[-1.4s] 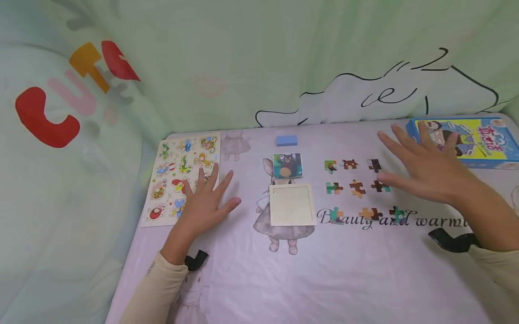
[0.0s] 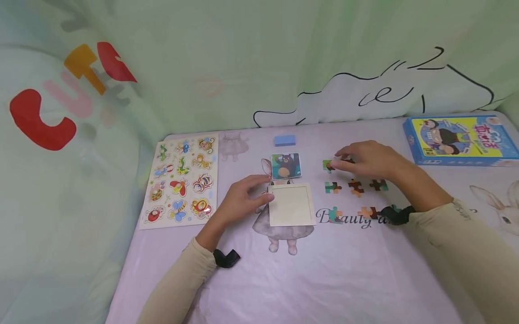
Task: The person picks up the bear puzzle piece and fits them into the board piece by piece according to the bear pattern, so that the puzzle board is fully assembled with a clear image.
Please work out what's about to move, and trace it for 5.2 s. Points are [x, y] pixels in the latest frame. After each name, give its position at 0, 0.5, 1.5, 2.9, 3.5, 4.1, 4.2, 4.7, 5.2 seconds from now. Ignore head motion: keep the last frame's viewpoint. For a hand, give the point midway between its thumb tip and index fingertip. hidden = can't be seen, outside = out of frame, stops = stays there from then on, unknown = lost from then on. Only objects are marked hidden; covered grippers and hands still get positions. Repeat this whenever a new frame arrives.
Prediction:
green corner puzzle piece: [328, 166] [328, 165] [327, 165] [308, 176] [291, 187] [282, 192] [281, 193] stops
left hand: [284, 189] [284, 199] [284, 202] [285, 202] [285, 202] [285, 200] stops
right hand: [346, 162] [342, 164] [343, 165] [320, 173] [306, 184] [296, 188] [294, 188] [292, 190] [295, 193]

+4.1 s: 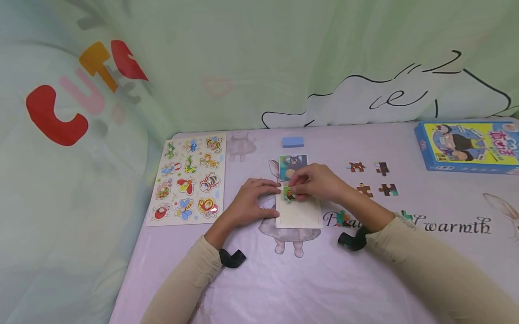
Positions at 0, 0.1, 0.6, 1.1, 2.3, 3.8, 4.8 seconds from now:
right hand: [303, 190] [302, 190] [299, 192] [302, 195] [302, 199] [357, 165] [371, 162]

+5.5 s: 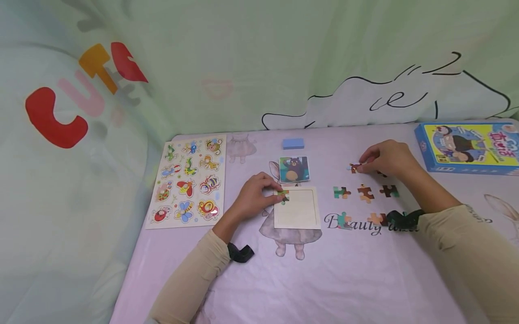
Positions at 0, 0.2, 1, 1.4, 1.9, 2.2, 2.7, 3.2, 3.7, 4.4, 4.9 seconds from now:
brown bear face puzzle piece: [356, 168] [356, 168] [355, 167] [356, 168] [352, 169] [343, 173] [329, 180] [315, 185] [306, 190] [298, 194] [294, 194]
right hand: [370, 166] [371, 166] [371, 166] [373, 166] [368, 170] [359, 175] [342, 178] [331, 184] [323, 188] [316, 191] [313, 193]

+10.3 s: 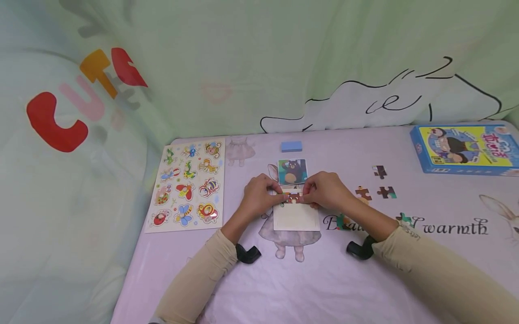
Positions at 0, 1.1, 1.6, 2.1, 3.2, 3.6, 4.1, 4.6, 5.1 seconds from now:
right hand: [315, 199] [315, 199] [326, 189] [356, 168] [391, 166] stops

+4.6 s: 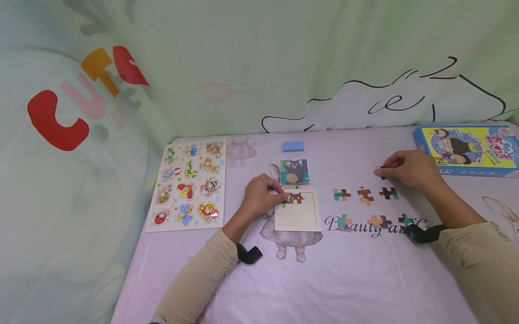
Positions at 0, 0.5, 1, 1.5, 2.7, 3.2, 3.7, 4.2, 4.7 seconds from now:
dark purple corner puzzle piece: [381, 172] [382, 171] [373, 176] [353, 180] [315, 196] [308, 199] stops
right hand: [392, 170] [394, 170] [382, 171] [365, 177] [329, 193] [324, 196] stops

